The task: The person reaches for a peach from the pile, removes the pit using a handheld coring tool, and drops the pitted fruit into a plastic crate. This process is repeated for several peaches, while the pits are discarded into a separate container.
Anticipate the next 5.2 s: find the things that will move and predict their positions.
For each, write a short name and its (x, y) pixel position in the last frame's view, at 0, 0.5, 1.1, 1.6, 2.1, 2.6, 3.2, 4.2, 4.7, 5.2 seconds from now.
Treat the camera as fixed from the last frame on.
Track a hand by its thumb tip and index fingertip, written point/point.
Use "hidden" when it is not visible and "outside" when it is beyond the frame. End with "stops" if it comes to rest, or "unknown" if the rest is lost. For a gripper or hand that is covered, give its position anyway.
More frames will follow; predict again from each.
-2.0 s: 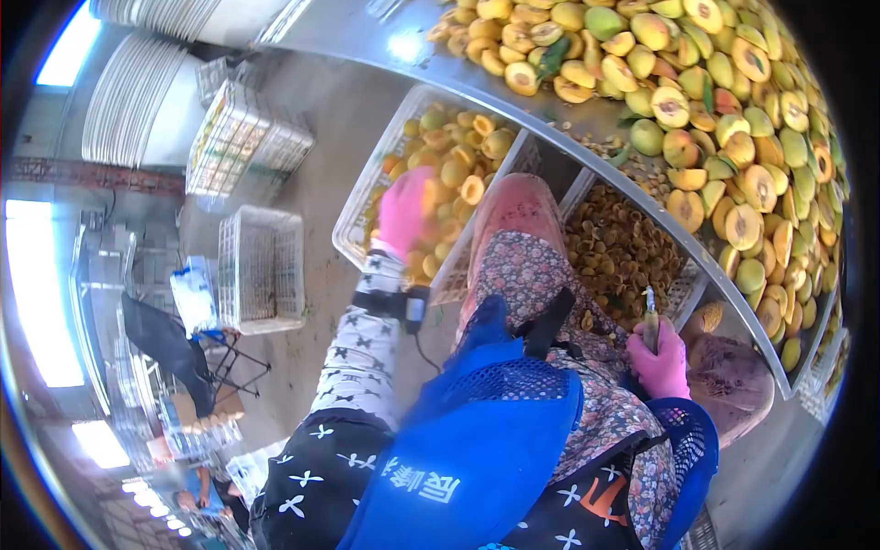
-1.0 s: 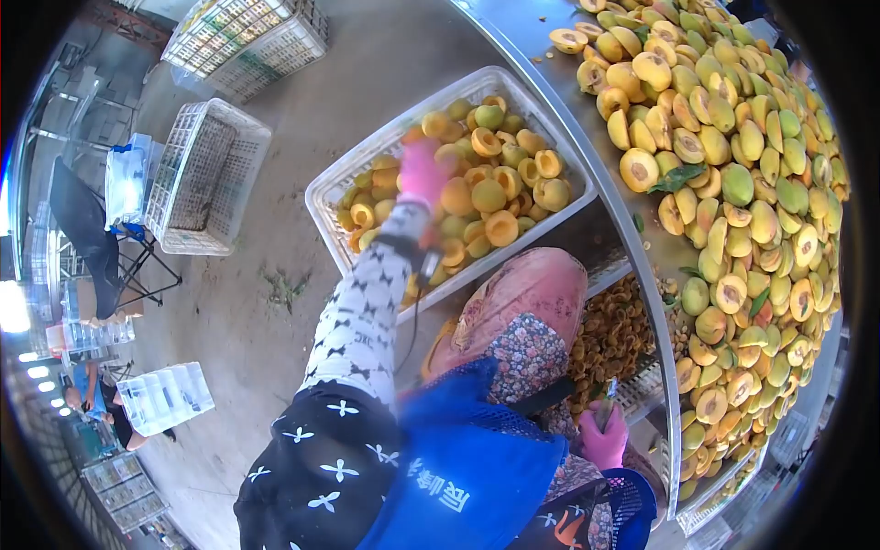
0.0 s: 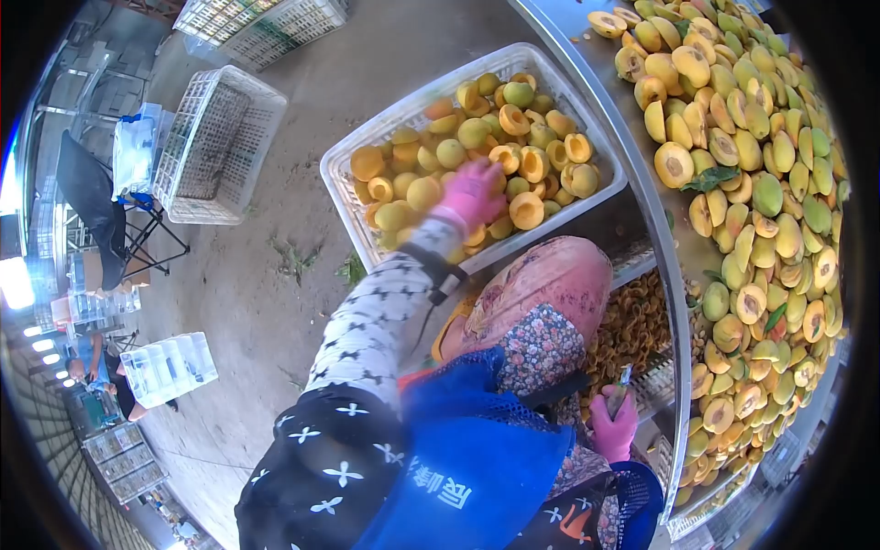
metal coring tool: (619, 392) (617, 403) (621, 401) (624, 402) (620, 402) (633, 420) (671, 480) (645, 465) (650, 488) (648, 502)
yellow peach half: (674, 165) (674, 165) (674, 165) (674, 165) (674, 165) (702, 277) (697, 435) (675, 468) (673, 469) (672, 450)
left hand: (497, 193)/(490, 159) (569, 143)/(541, 107) (541, 131)/(534, 105) (438, 182)/(435, 156) (417, 185)/(389, 154) (687, 189)/(683, 141) (722, 429)/(722, 423) (703, 465)/(700, 455) (713, 460)/(695, 454) (706, 444)/(685, 444)
right hand: (594, 403)/(603, 396) (599, 407)/(608, 400) (599, 409)/(610, 404) (604, 408)/(613, 401) (606, 406)/(617, 400) (618, 426)/(629, 417) (653, 485)/(677, 481) (627, 474)/(637, 467) (629, 504)/(625, 492) (621, 523)/(621, 510)

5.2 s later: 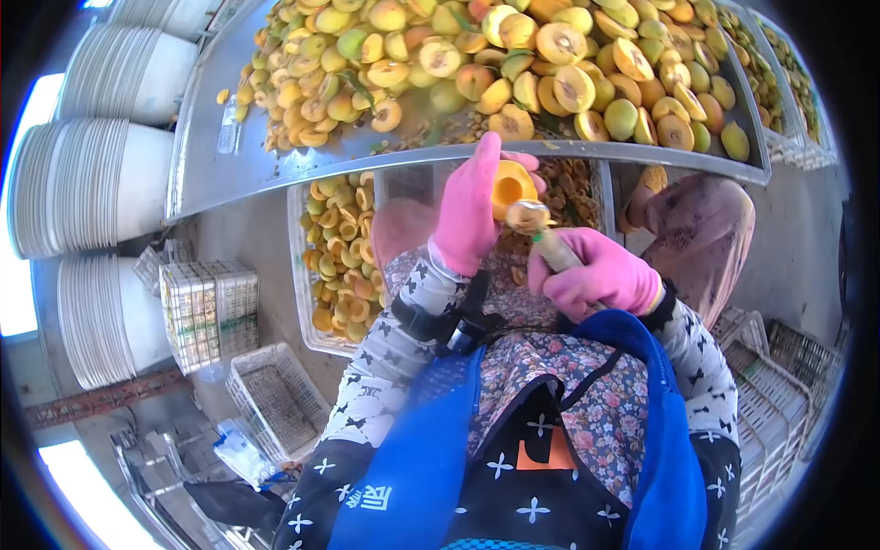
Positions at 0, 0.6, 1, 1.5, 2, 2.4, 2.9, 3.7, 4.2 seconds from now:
metal coring tool: (547, 242) (556, 231) (584, 200) (509, 215) (526, 200) (512, 214) (520, 238) (619, 251) (640, 185)
yellow peach half: (386, 114) (386, 114) (401, 107) (478, 168) (488, 179) (492, 172) (497, 198) hidden hidden
yellow peach half: hidden hidden hidden hidden hidden hidden hidden (579, 40) (579, 124)
left hand: (493, 144)/(528, 164) (361, 132)/(349, 134) (412, 110)/(399, 89) (457, 147)/(471, 127) (492, 154)/(507, 149) (461, 133)/(495, 133) (493, 144)/(520, 172) (574, 106)/(600, 73) (576, 132)/(586, 90)
right hand: (551, 293)/(538, 285) (562, 246)/(574, 231) (585, 218)/(593, 186) (512, 245)/(519, 202) (529, 222)/(539, 196) (501, 245)/(517, 230) (524, 278)/(519, 277) (619, 300)/(629, 267) (631, 232)/(637, 195)

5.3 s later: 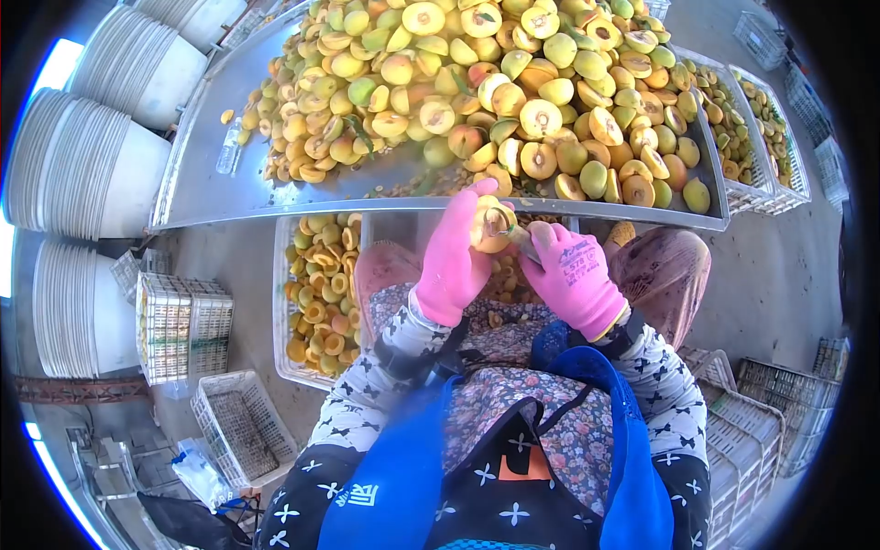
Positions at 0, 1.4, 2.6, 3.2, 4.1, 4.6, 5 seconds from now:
metal coring tool: (523, 239) (505, 266) (553, 249) (564, 239) (536, 143) (528, 157) (520, 175)
whole red-blushed peach: (466, 140) (466, 140) (466, 140) (452, 152) (470, 166) (491, 165) (488, 193)
left hand: (498, 224)/(495, 189) (469, 200)/(495, 201) (343, 198)/(343, 181) (451, 174)/(452, 135) (474, 192)/(469, 131) (494, 199)/(468, 128) (490, 203)/(491, 161)
right hand: (527, 255)/(537, 239) (497, 301)/(496, 300) (554, 266)/(558, 246) (565, 262)/(568, 238) (514, 169)/(517, 155) (499, 179)/(494, 155) (493, 220)/(504, 156)

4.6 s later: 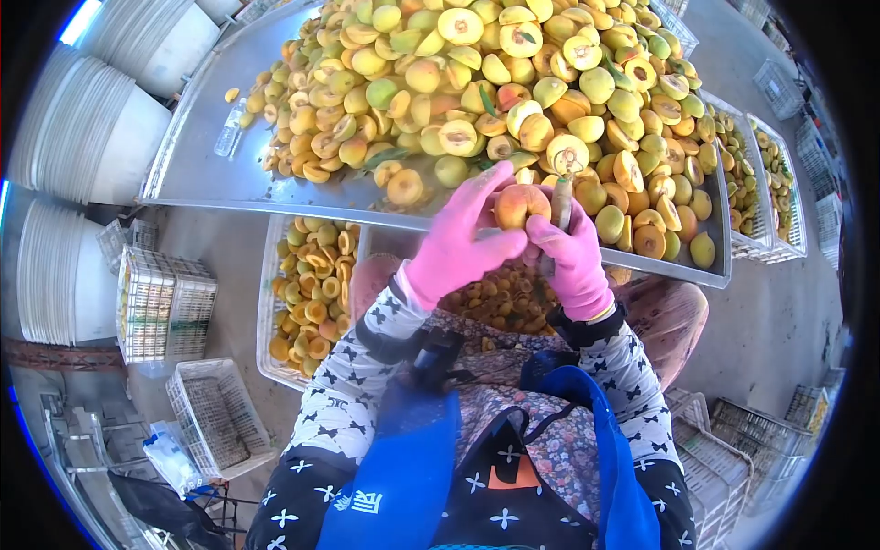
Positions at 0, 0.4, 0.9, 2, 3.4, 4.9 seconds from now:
metal coring tool: (561, 206) (550, 224) (561, 233) (527, 341) (514, 374) (538, 417)
whole red-blushed peach: (521, 208) (514, 236) (524, 251) (503, 366) (490, 362) (505, 419)
left hand: (519, 243)/(504, 164) (515, 249)/(521, 202) (518, 243)/(525, 216) (503, 379)/(501, 368) (496, 336)/(501, 365) (503, 445)/(505, 405)
right hand: (530, 227)/(524, 195) (516, 267)/(535, 199) (532, 262)/(523, 226) (500, 386)/(498, 352) (495, 381)/(480, 339) (509, 445)/(510, 401)

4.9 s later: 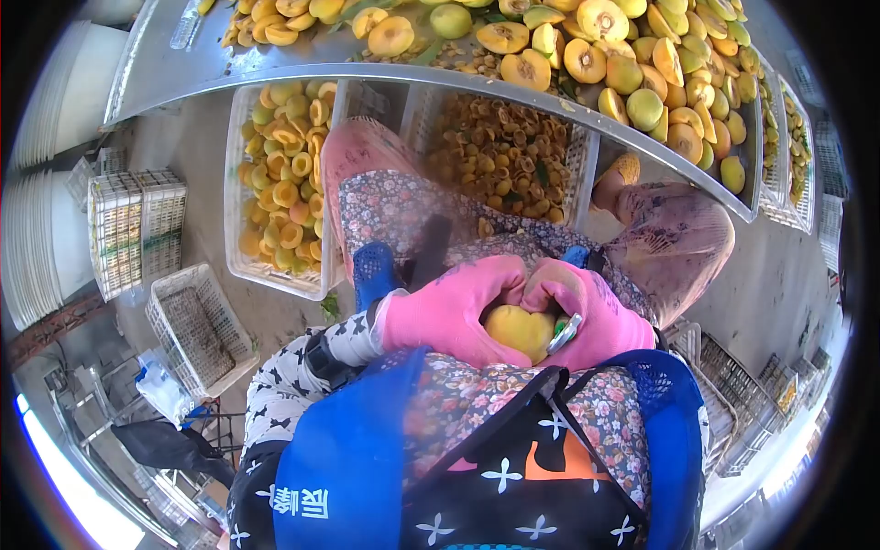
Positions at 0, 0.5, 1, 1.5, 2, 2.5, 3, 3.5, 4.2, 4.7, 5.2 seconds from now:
metal coring tool: (564, 333) (557, 311) (572, 291) (553, 219) (570, 215) (562, 198) (556, 156) (577, 136) (539, 157) (525, 173) (529, 189)
whole red-blushed peach: (520, 331) (517, 305) (535, 255) (497, 181) (207, 70) (232, 54) stops
yellow peach half: hidden hidden hidden hidden hidden hidden (327, 27) (534, 134) (499, 122) (506, 129) (522, 143)
left hand: (518, 368)/(518, 310) (510, 348)/(521, 286) (520, 275)/(529, 202) (489, 224)/(488, 140) (220, 67)/(194, 72) (272, 27)/(261, 42) (318, 29)/(329, 4) (528, 143)/(553, 98) (497, 118)/(509, 70) (503, 98)/(519, 84) (516, 94)/(531, 116)
right hand: (523, 366)/(530, 309) (520, 349)/(521, 282) (538, 286)/(547, 243) (507, 229)/(528, 137) (543, 243)/(542, 230) (534, 220)/(536, 211) (543, 188)/(546, 171) (570, 165)/(575, 144) (532, 179)/(549, 136) (510, 202)/(527, 177) (510, 220)/(508, 220)

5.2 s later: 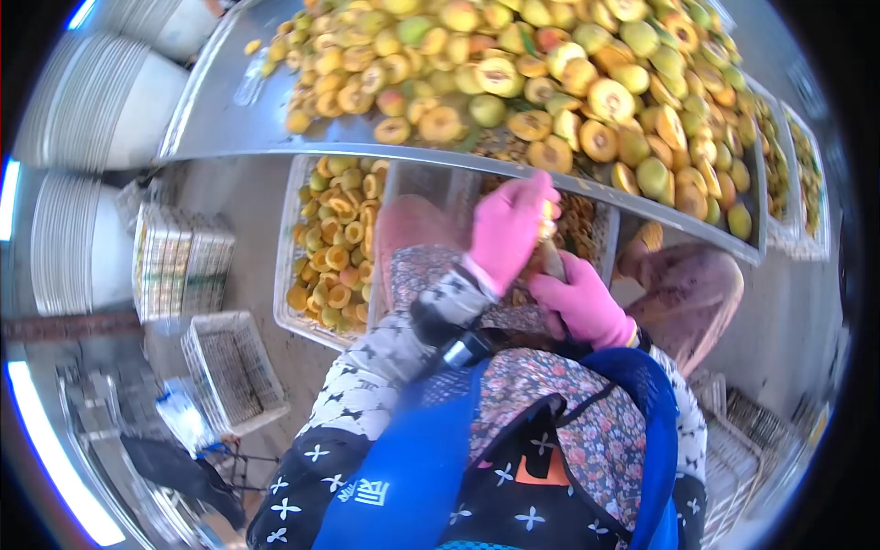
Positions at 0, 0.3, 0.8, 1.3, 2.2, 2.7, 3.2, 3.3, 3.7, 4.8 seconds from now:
metal coring tool: (550, 257) (552, 268) (534, 291) (540, 270) (566, 209) (551, 223) (565, 259) (572, 255) (557, 260) (547, 219)
yellow peach half: (545, 220) (552, 226) (507, 257) hidden hidden hidden hidden hidden hidden hidden
yellow peach half: (440, 125) (440, 125) (440, 125) (440, 125) (540, 174) (536, 186) (487, 187) hidden hidden hidden
yellow peach half: (392, 131) (392, 131) (392, 131) (392, 131) (392, 131) (392, 131) (392, 131) (392, 131) (414, 139) (535, 197)
left hand: (538, 179)/(552, 196) (552, 194)/(559, 212) (522, 200)/(535, 235) (426, 124)/(411, 122) (531, 138)/(555, 130) (548, 158)/(551, 149) (512, 186)/(500, 161) (387, 181)/(373, 168) (418, 132)/(388, 124) (539, 171)/(535, 161)
right hand: (534, 283)/(533, 284) (539, 291)/(539, 288) (527, 318)/(528, 316) (534, 298)/(539, 294) (561, 229)/(571, 203) (545, 248)/(559, 228) (563, 277)/(574, 273) (570, 270)/(586, 262) (557, 277)/(572, 267) (548, 241)/(560, 224)

